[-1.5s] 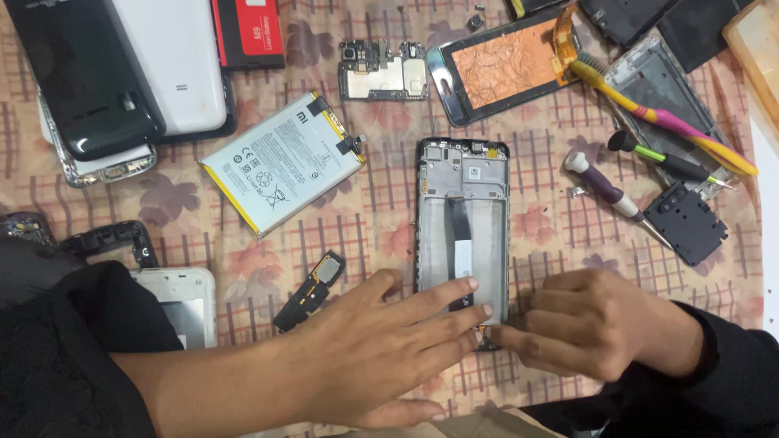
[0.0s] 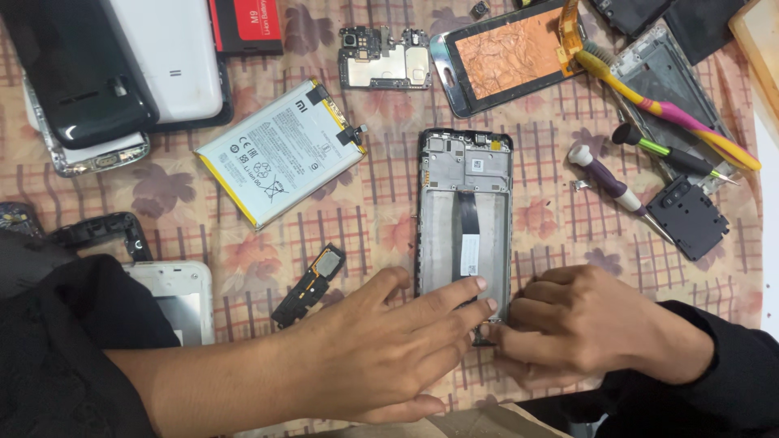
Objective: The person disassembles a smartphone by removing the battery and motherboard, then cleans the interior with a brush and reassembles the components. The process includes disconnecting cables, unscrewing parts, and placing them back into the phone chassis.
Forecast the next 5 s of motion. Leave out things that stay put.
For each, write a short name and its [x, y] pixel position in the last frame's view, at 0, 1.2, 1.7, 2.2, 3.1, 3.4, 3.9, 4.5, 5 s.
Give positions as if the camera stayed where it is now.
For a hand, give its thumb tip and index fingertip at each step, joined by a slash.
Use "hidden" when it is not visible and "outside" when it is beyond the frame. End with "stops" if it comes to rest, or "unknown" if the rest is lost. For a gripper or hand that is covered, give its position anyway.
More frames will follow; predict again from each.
white Mi phone battery: [280, 153] [280, 153] [280, 153] [280, 153] [280, 153] [280, 153] [280, 153] [280, 153] [304, 156]
left hand: [433, 410]/[450, 333] [437, 409]/[450, 335] [435, 412]/[447, 336] [435, 411]/[453, 337] [443, 419]/[472, 333] [450, 431]/[470, 323] [439, 419]/[467, 331] [333, 307]/[362, 198] [301, 221]/[272, 114]
right hand: [506, 357]/[511, 332] [516, 335]/[499, 322] [508, 357]/[510, 332] [507, 371]/[506, 340] [510, 313]/[505, 299] [525, 305]/[516, 288] [539, 290]/[527, 274] [519, 256]/[531, 252] [500, 331]/[509, 321]

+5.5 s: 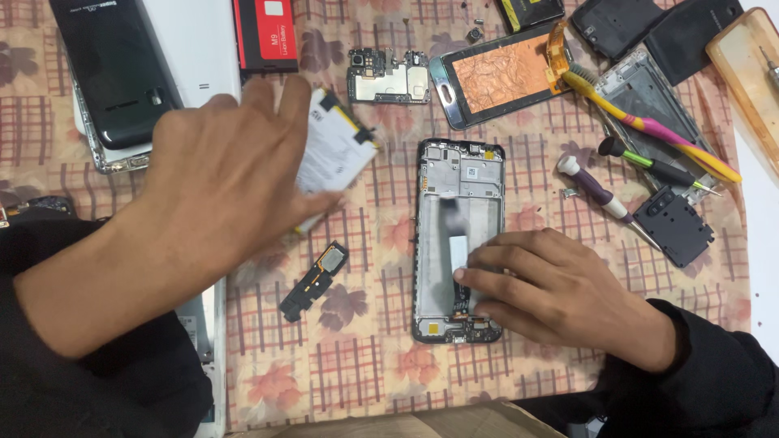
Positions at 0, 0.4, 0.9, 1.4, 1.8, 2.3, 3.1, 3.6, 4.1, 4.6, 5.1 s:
white Mi phone battery: [321, 158] [367, 181] [464, 256] [465, 251] [465, 252] [465, 254] [462, 255] [461, 262] [464, 259] [463, 276] [463, 276]
open smartphone chassis: [459, 241] [459, 238] [460, 239] [461, 240] [460, 240] [461, 239] [461, 242] [465, 247] [462, 247] [464, 249] [457, 257]
left hand: [329, 202]/[271, 96] [357, 157]/[361, 91] [426, 259]/[441, 190] [424, 263]/[429, 212] [424, 286]/[416, 223] [424, 349]/[462, 228] [421, 350]/[451, 221] [420, 351]/[452, 230] [419, 339]/[450, 295] [408, 251]/[432, 213] [371, 112]/[376, 44]
right hand: [480, 311]/[467, 273] [499, 337]/[479, 317] [506, 340]/[484, 334] [506, 342]/[481, 330] [509, 341]/[481, 331] [499, 328]/[485, 315] [490, 297]/[512, 176] [490, 298]/[509, 185] [658, 203]/[670, 178] [495, 284]/[485, 217] [497, 264]/[488, 214]

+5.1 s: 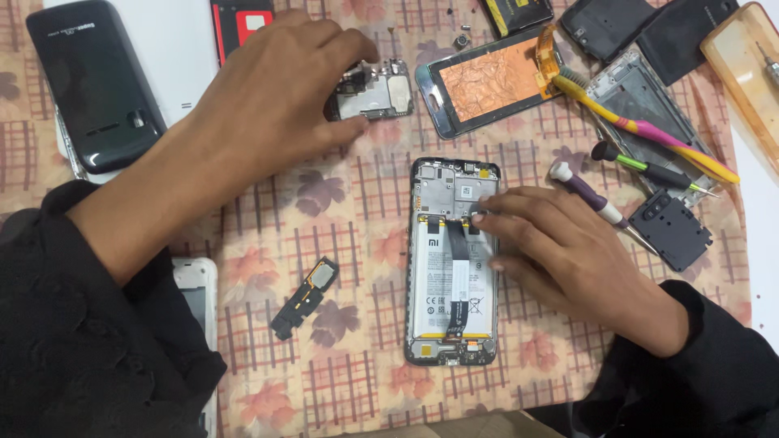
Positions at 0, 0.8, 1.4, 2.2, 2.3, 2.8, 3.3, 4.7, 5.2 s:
phone motherboard with silver shields: [371, 92] [463, 196] [472, 195] [480, 198] [480, 196] [474, 192] [471, 189] [479, 196] [482, 194]
left hand: [362, 121]/[365, 55] [446, 232]/[455, 178] [435, 231]/[453, 201] [438, 259]/[456, 232] [447, 241]/[455, 232] [446, 226]/[429, 227] [447, 226]/[430, 227] [448, 223]/[439, 218] [442, 223]/[453, 204]
right hand: [493, 268]/[482, 218] [498, 264]/[493, 235] [493, 266]/[489, 228] [500, 260]/[493, 230] [501, 259]/[494, 230] [499, 255]/[491, 215] [503, 236]/[493, 210] [489, 283]/[473, 249] [488, 284]/[474, 249]

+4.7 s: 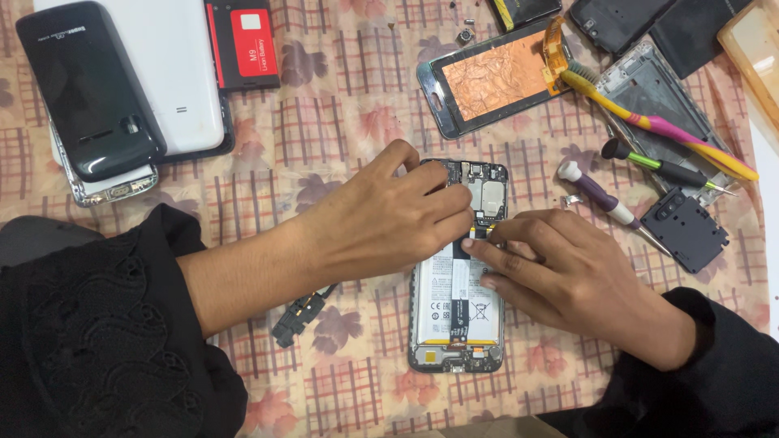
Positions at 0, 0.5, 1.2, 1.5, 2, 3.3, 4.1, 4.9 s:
phone motherboard with silver shields: [480, 195] [483, 193] [479, 192] [485, 194] [483, 196] [480, 193] [477, 191] [463, 187]
left hand: [449, 222]/[440, 217] [443, 222]/[453, 204] [430, 217]/[451, 209] [427, 237]/[446, 213] [433, 222]/[469, 211] [424, 227]/[457, 215] [423, 221]/[447, 211] [415, 211]/[433, 207]

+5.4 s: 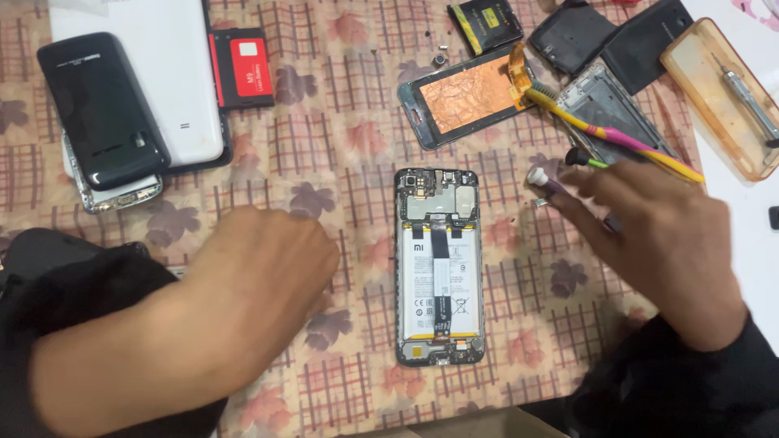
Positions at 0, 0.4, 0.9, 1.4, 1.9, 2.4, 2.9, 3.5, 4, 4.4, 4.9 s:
small black loudspeaker module: [315, 294] [332, 276] [437, 327] [436, 371] [429, 402] [445, 379] [467, 348] [449, 311] [445, 313] stops
purple and white screwdriver: [562, 195] [566, 198] [604, 182] [593, 189] [577, 194] [575, 201] [574, 206] [488, 351] [483, 352] [479, 357] [492, 376]
left hand: [315, 290]/[292, 284] [318, 284]/[316, 251] [443, 321]/[453, 302] [419, 344]/[450, 331] [429, 365]/[413, 357] [413, 351]/[419, 341] [416, 366]/[433, 335] [428, 340]/[419, 315] [427, 339]/[418, 316] [424, 334]/[418, 313] [406, 331]/[414, 315]
right hand: [555, 208]/[573, 188] [565, 216]/[577, 185] [597, 188]/[671, 138] [582, 188]/[627, 157] [567, 197]/[610, 163] [563, 203]/[604, 170] [563, 211]/[603, 179] [487, 359]/[489, 334] [479, 356]/[481, 334] [486, 359]/[479, 344] [489, 360]/[481, 342]

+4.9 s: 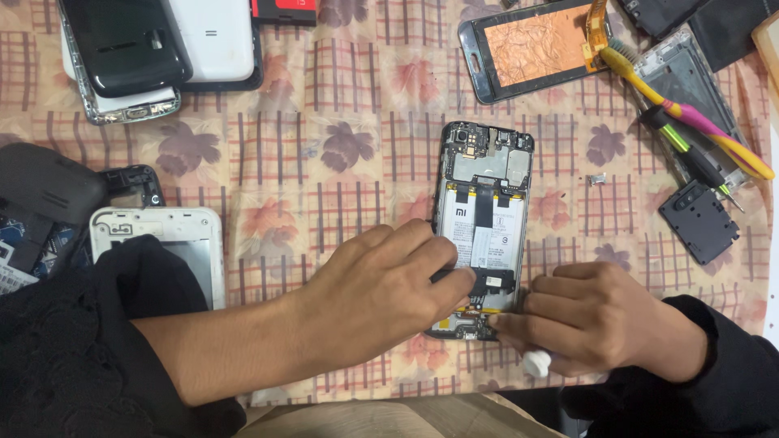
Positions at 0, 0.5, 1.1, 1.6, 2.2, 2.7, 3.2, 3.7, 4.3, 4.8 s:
small black loudspeaker module: [487, 281] [490, 281] [488, 283] [485, 282] [491, 324] [487, 327] [487, 328] [481, 325] [454, 321] [456, 323]
purple and white screwdriver: [531, 358] [540, 369] [539, 368] [545, 372] [682, 357] [635, 294] [607, 326] [602, 319] [591, 363] [578, 347]
open smartphone chassis: [480, 232] [482, 232] [481, 233] [477, 233] [475, 233] [478, 232] [474, 233] [472, 231] [463, 230] [472, 233]
left hand: [433, 295]/[444, 279] [430, 298]/[447, 279] [432, 297]/[448, 279] [446, 302]/[446, 281] [456, 327]/[452, 312] [438, 337]/[426, 328] [437, 336]/[452, 320] [438, 347]/[438, 331] [431, 365]/[441, 334] [421, 356]/[441, 338]
right hand: [511, 335]/[506, 317] [520, 327]/[509, 315] [519, 316]/[500, 316] [518, 332]/[495, 317] [713, 423]/[650, 337] [599, 340]/[722, 285] [558, 348]/[619, 320] [603, 343]/[578, 314] [629, 366]/[555, 363] [617, 376]/[604, 359]

